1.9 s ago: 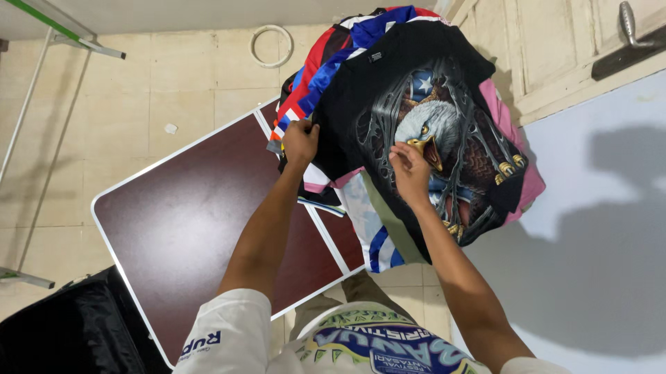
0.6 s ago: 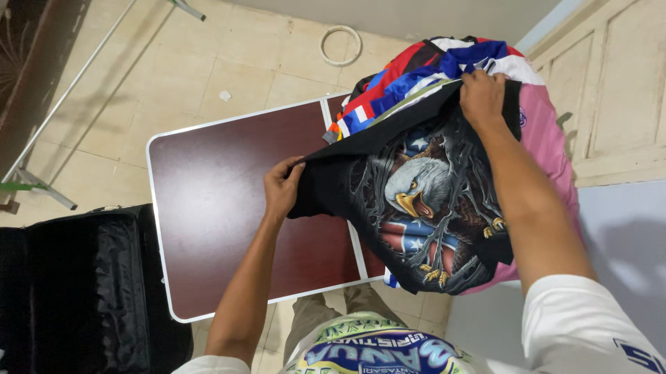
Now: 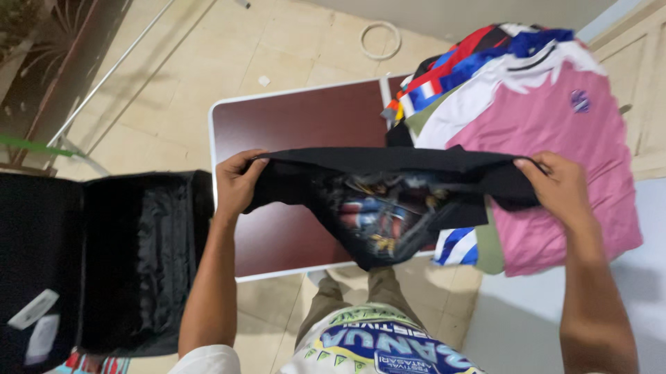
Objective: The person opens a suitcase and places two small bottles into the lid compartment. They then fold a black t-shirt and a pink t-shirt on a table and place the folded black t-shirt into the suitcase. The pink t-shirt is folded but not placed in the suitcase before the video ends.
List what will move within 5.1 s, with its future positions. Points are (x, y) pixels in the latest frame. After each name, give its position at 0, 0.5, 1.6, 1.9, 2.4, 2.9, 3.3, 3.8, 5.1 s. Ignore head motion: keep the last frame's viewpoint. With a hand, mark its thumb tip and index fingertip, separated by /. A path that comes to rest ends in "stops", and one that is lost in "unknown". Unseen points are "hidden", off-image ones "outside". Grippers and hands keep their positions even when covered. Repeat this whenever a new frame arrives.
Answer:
black eagle-print t-shirt: (380, 197) (334, 280) (312, 166) (309, 170) (313, 175) (309, 170) (308, 171) (308, 173) (304, 178)
left hand: (264, 160)/(265, 154) (137, 275)/(141, 264) (272, 230)/(252, 223) (265, 237)/(264, 238) (263, 264)/(262, 261) (252, 174)/(246, 159) (249, 168)/(222, 150) (268, 166)/(235, 145) (269, 230)/(237, 218)
right hand: (519, 164)/(527, 172) (526, 260)/(524, 250) (365, 215)/(388, 205) (370, 226)/(376, 230) (381, 257)/(390, 250) (379, 162)/(384, 149) (365, 147)/(380, 137) (340, 150)/(362, 130) (366, 211)/(385, 193)

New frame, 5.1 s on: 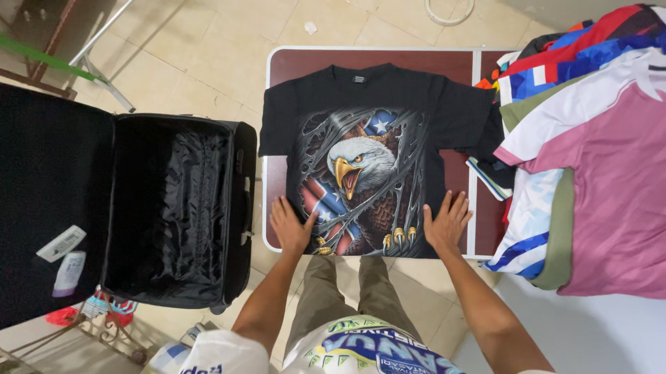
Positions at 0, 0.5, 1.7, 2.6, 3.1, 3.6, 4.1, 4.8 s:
black eagle-print t-shirt: (363, 161) (367, 164) (286, 104) (355, 150) (362, 146) (362, 153) stops
left hand: (318, 213)/(285, 195) (321, 228)/(312, 221) (323, 282)/(305, 277) (321, 138)/(300, 117) (328, 124)/(306, 98) (332, 176)/(306, 143) (333, 216)/(303, 188) (311, 231)/(303, 230)
right hand: (424, 207)/(448, 189) (288, 168)/(284, 141) outside (461, 93)/(459, 96) (470, 98)/(472, 98) (406, 144)/(416, 123) (396, 202)/(410, 178) (441, 158)/(453, 153)

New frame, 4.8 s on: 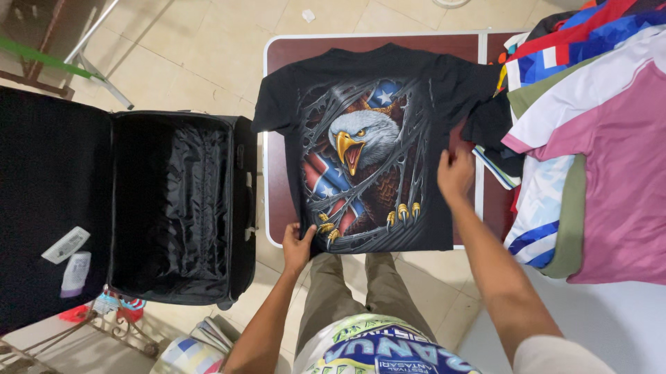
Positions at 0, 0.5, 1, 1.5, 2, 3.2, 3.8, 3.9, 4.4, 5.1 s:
black eagle-print t-shirt: (367, 148) (367, 152) (367, 150) (366, 147) (367, 148) (380, 147) (390, 156) (390, 157) (390, 158) (397, 162)
left hand: (313, 227)/(305, 226) (308, 242)/(304, 243) (316, 157)/(298, 133) (289, 115)/(262, 106) (262, 102)/(254, 104) (313, 235)/(303, 231) (343, 247)/(335, 244) (331, 245)/(323, 245) (355, 259)/(341, 259) (351, 273)/(344, 262)
right hand: (444, 151)/(457, 146) (479, 104)/(482, 109) (400, 127)/(417, 106) (374, 118)/(394, 93) (331, 115)/(333, 91) (377, 79)/(379, 67) (380, 120)/(392, 127) (374, 127)/(383, 137) (360, 164)/(372, 155) (368, 219)/(376, 219)

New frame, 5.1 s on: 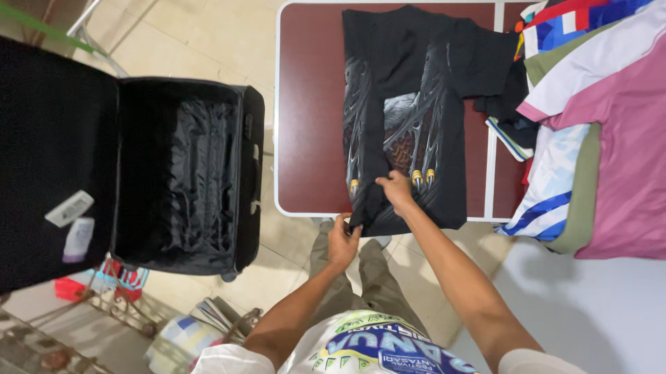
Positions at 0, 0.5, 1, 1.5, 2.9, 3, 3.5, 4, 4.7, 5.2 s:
black eagle-print t-shirt: (406, 119) (403, 123) (403, 121) (411, 109) (403, 109) (401, 108) (400, 105) (403, 101) stops
left hand: (358, 229)/(351, 217) (344, 238)/(339, 228) (353, 226)/(338, 221) (365, 168)/(344, 155) (349, 30)/(343, 32) (341, 27)/(335, 27) (366, 54)/(351, 23) (362, 60)/(349, 24) (344, 53)/(343, 20) (367, 78)/(355, 50)
right hand: (375, 180)/(382, 181) (375, 208)/(380, 201) (381, 194)/(388, 187) (405, 94)/(425, 76) (414, 53)/(421, 29) (414, 49)/(418, 34) (419, 37)/(425, 33) (413, 40)/(417, 38) (364, 96)/(360, 82) (374, 102)/(386, 74)

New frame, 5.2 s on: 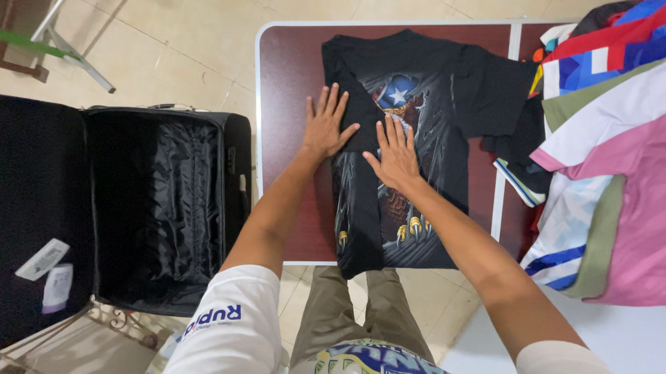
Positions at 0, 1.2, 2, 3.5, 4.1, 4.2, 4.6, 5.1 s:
black eagle-print t-shirt: (400, 149) (413, 170) (411, 151) (387, 167) (389, 165) (389, 164) (390, 170) (390, 179)
left hand: (358, 124)/(344, 90) (366, 211)/(353, 179) (471, 256)/(452, 252) (408, 255)/(408, 268) (411, 267)/(407, 267) (412, 274)/(408, 269) (403, 257)/(385, 261) (385, 290)/(380, 284)
right hand: (364, 153)/(378, 121) (369, 248)/(378, 217) (520, 101)/(541, 92) (410, 253)/(422, 241) (416, 300)/(413, 288) (411, 305)/(408, 292) (397, 284)/(404, 281) (420, 273)/(429, 262)

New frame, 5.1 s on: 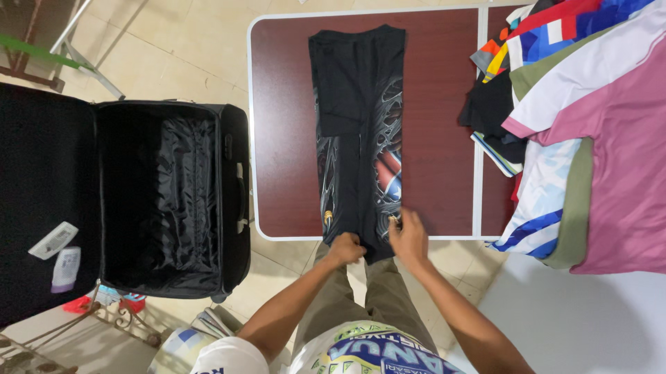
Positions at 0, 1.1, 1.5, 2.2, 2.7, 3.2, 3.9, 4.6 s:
left hand: (364, 249)/(360, 246) (336, 100)/(315, 86) (324, 63)/(307, 56) (345, 121)/(330, 117) (376, 225)/(360, 214) (378, 230)/(372, 229) (368, 256)/(359, 256) (322, 74)/(306, 69)
right hand: (391, 222)/(398, 212) (402, 158)/(413, 151) (388, 61)/(400, 58) (385, 118)/(396, 110) (397, 233)/(403, 233) (397, 249)/(403, 247) (397, 254)/(404, 249) (374, 95)/(381, 73)

